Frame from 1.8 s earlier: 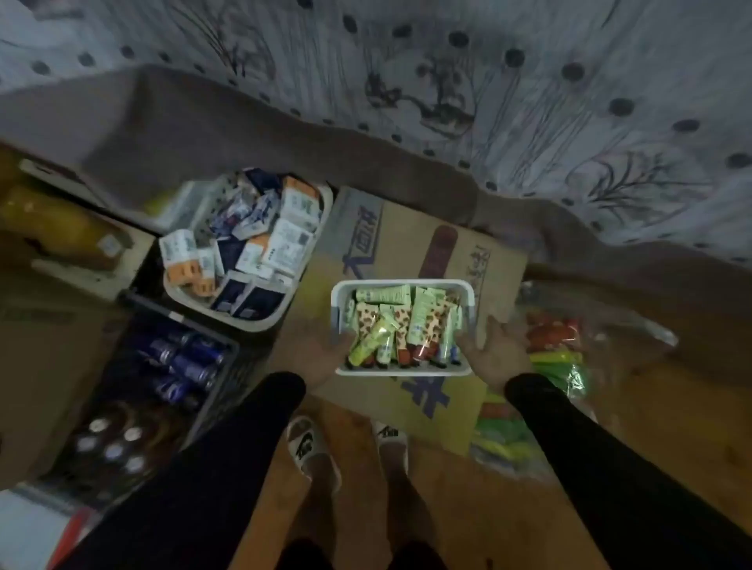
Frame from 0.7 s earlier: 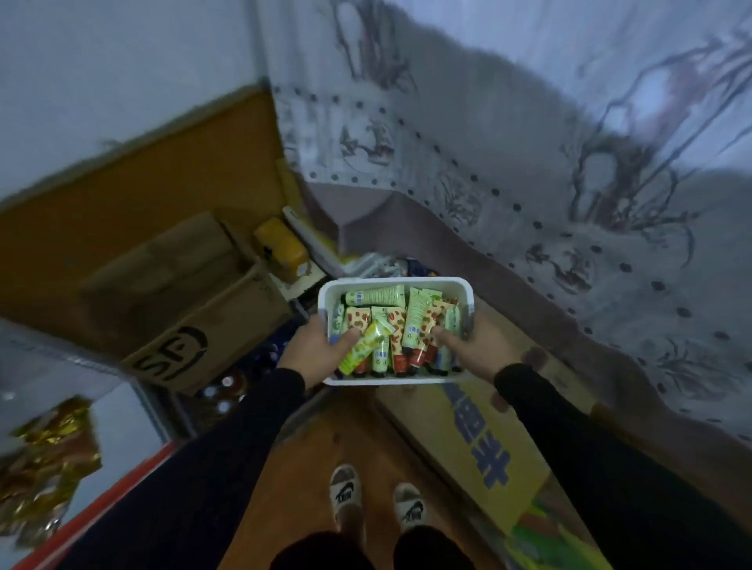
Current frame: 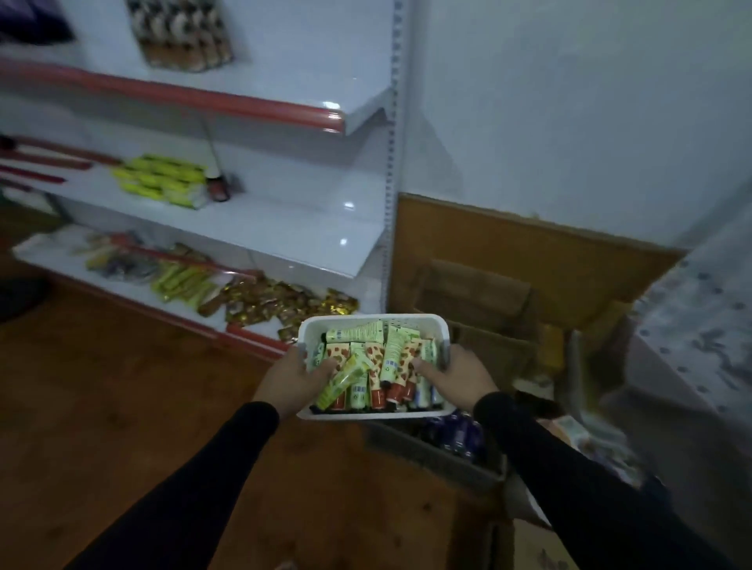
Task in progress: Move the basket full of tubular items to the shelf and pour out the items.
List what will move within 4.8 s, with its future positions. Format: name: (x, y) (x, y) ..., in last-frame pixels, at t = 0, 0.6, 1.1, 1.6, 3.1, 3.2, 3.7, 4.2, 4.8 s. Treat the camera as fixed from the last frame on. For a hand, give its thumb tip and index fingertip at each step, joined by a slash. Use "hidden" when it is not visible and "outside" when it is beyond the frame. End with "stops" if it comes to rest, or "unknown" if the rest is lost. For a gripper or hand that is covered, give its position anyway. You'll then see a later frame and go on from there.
white perforated plastic basket: (375, 367) (60, 365) outside outside outside outside outside outside outside
bunch of colorful hand cream tubes: (375, 368) (57, 366) outside outside outside outside outside outside outside
left hand: (336, 359)/(331, 362) outside outside outside outside outside outside outside outside
right hand: (413, 361)/(425, 367) (80, 333)/(139, 343) outside outside outside outside outside outside outside

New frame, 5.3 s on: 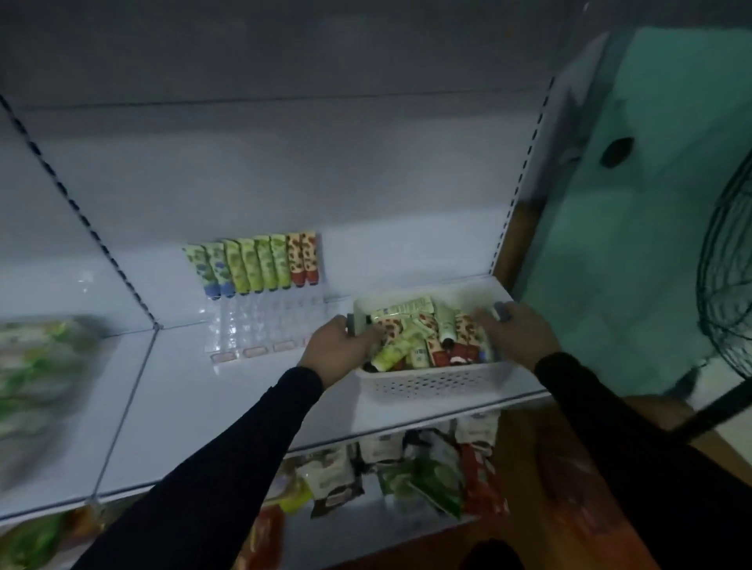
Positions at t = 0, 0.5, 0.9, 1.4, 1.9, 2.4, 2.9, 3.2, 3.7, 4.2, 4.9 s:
white perforated plastic basket: (430, 344) (431, 339) (445, 328) (457, 314) (485, 317) (502, 297) (491, 297) (476, 294) stops
bunch of colorful hand cream tubes: (425, 336) (427, 318) (448, 307) (457, 298) (484, 302) (497, 295) (485, 295) (471, 296) (439, 321) (437, 325) (432, 325)
left hand: (381, 322)/(363, 336) (398, 348)/(361, 328) (408, 334)/(386, 313) (424, 308)/(402, 281) (474, 307)/(417, 272) (474, 319)/(435, 283) (468, 334)/(456, 300) (465, 356)/(463, 321) (421, 354)/(423, 349) (395, 374)/(381, 314) (420, 376)/(406, 322)
right hand: (472, 309)/(490, 318) (499, 313)/(495, 330) (514, 335)/(519, 329) (527, 304)/(518, 304) (540, 315)/(523, 316) (563, 293)/(552, 292) (553, 285)/(537, 295) (528, 285)/(516, 289) (485, 307)/(491, 283) (480, 307)/(509, 281) (461, 329)/(500, 282)

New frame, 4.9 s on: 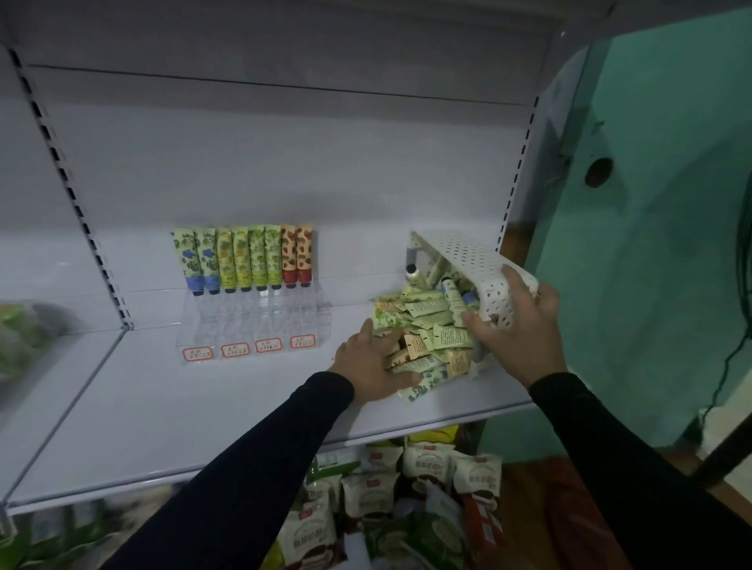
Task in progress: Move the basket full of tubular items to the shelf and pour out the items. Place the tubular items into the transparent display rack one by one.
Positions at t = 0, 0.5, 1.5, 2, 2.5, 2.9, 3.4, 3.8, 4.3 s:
bunch of colorful hand cream tubes: (430, 333) (439, 328) (452, 319) stops
yellow-green tube with black cap: hidden hidden (363, 350) (346, 309) (320, 269) (261, 256) (227, 264) (223, 270) (221, 270)
left hand: (420, 375)/(403, 321) (418, 365)/(399, 319) (240, 335)/(197, 304) (228, 344)/(189, 323) stops
right hand: (465, 316)/(503, 267) (493, 315)/(529, 269) (374, 349)/(376, 356) (340, 301)/(339, 305) (309, 255)/(315, 263) (256, 247)/(268, 255) (220, 255)/(241, 269) (216, 259)/(238, 265) (219, 236)/(226, 250)

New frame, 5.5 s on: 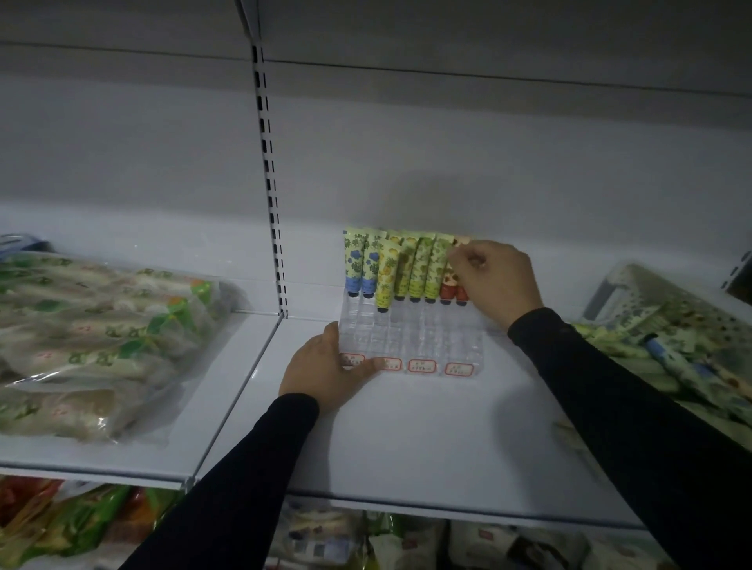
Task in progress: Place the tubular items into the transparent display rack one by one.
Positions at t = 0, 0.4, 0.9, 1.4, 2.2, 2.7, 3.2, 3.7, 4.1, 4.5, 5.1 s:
green leaf-print tube with black cap: hidden (573, 332) (563, 323) (510, 327) (487, 285) (461, 273) (433, 266) (422, 274) stops
right hand: (453, 246)/(452, 266) (565, 336)/(570, 339) (572, 325)/(563, 327) (492, 302)/(496, 288) (482, 275)/(471, 290) (457, 265)/(460, 275) (437, 249)/(449, 266) (429, 254)/(441, 271) (431, 247)/(428, 261) (428, 245)/(425, 256) (422, 240)/(418, 244)

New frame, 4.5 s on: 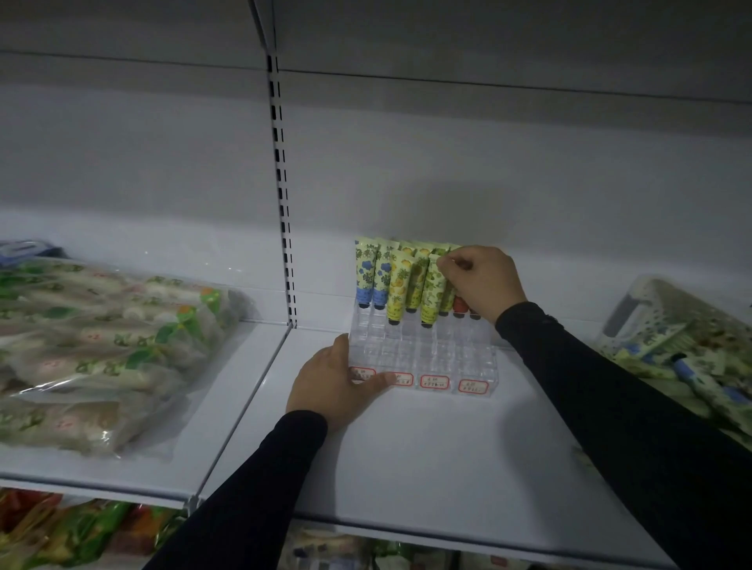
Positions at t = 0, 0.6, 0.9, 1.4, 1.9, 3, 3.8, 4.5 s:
green leaf-print tube with black cap: hidden hidden hidden hidden hidden (585, 369) (518, 308) (457, 285)
right hand: (443, 257)/(439, 268) (437, 251)/(432, 255) (441, 252)/(437, 262) (442, 256)/(439, 274) (467, 236)/(466, 271) (575, 395)/(572, 364) (542, 279)/(537, 277) (474, 254)/(464, 258)

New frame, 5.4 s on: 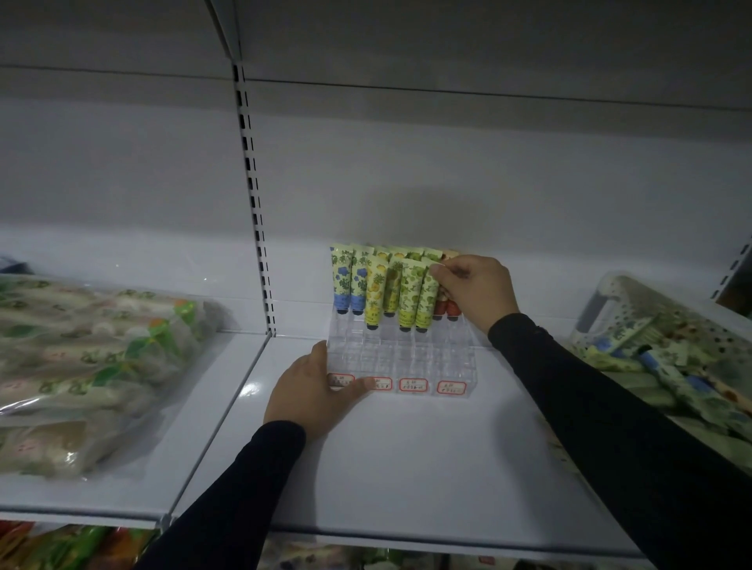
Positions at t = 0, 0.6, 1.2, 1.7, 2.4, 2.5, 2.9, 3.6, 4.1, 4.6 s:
yellow-green tube with black cap: hidden hidden hidden (581, 356) (492, 297) (482, 293) (446, 297) (394, 289) (392, 294) (393, 295)
right hand: (434, 264)/(433, 273) (433, 264)/(435, 283) (533, 330)/(540, 323) (586, 351)/(599, 371) (503, 264)/(502, 271) (495, 261)/(491, 267) (456, 261)/(452, 266) (402, 255)/(404, 264) (398, 259)/(400, 281) (402, 263)/(408, 279)

